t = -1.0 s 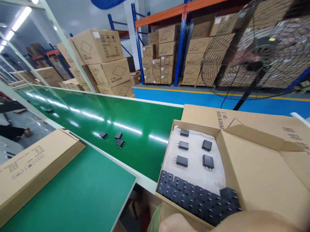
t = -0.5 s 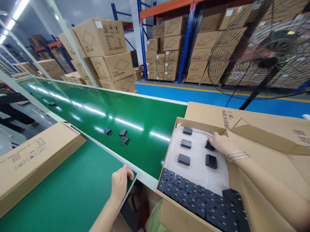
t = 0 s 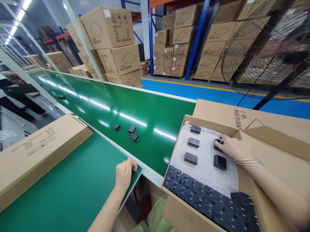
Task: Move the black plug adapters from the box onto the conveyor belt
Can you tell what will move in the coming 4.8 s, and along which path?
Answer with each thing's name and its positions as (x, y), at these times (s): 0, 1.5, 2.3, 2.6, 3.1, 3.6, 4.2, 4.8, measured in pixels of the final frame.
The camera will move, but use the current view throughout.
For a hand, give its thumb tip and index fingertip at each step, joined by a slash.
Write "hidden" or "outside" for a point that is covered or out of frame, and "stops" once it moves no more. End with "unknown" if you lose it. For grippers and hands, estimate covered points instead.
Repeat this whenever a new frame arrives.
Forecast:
bunch of three black plug adapters: (129, 132) (152, 133) (142, 146) (147, 169) (177, 229) (182, 218) (183, 215) (191, 220)
left hand: (131, 158)/(137, 173) (153, 148)/(155, 149) (130, 152)/(134, 151) (121, 161)/(127, 160) stops
right hand: (215, 141)/(219, 142) (163, 143)/(158, 140) (144, 152)/(145, 149) (160, 147)/(155, 156) (182, 175)/(176, 192) (181, 174)/(175, 193) (177, 177)/(173, 194) (181, 182)/(177, 198)

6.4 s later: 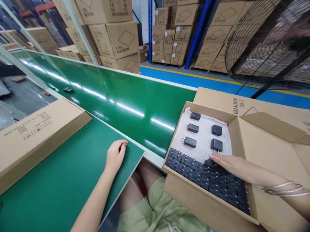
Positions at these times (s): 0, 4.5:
left hand: (124, 144)/(128, 145) (110, 141)/(112, 141)

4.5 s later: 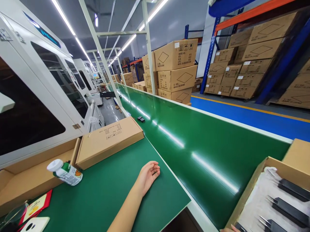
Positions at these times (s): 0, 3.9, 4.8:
left hand: (156, 165)/(157, 165) outside outside

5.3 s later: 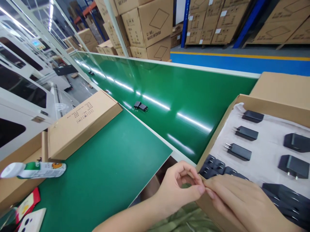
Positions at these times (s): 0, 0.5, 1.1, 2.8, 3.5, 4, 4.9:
pair of black plug adapters: (140, 106) (140, 106) (140, 106) (140, 106) (173, 118) (175, 125) (275, 230)
left hand: (211, 193)/(196, 182) (204, 194)/(199, 187) (214, 199)/(201, 186) (197, 177)/(194, 173) (163, 124)/(160, 120) (169, 131)/(171, 125) (148, 132)/(154, 135)
right hand: (210, 192)/(208, 198) (208, 199)/(209, 205) (212, 199)/(218, 212) (202, 176)/(208, 186) (181, 124)/(180, 119) (175, 134)/(173, 121) (239, 178)/(233, 190)

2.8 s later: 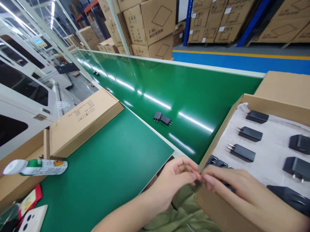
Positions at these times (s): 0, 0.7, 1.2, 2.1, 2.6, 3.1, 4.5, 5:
pair of black plug adapters: (162, 119) (175, 117) (176, 124) (277, 228) (275, 228) hidden (257, 173) (255, 183)
left hand: (199, 178)/(196, 173) (164, 123)/(161, 119) (170, 130)/(172, 125) (149, 131)/(155, 134) stops
right hand: (204, 176)/(210, 187) (183, 123)/(182, 118) (176, 133)/(174, 121) (243, 179)/(236, 191) (238, 181)/(233, 193) unknown

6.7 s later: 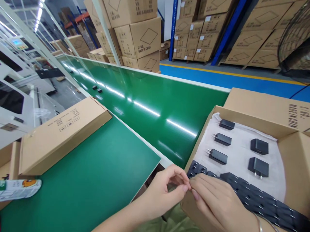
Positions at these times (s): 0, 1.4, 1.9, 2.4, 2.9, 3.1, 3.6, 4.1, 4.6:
right hand: (194, 192)/(192, 199) (195, 189)/(198, 202) (192, 188)/(195, 199) (190, 187)/(195, 201) (192, 188)/(197, 202) (191, 188)/(198, 202) (192, 189)/(198, 204) (193, 190)/(201, 206) (194, 191)/(202, 205)

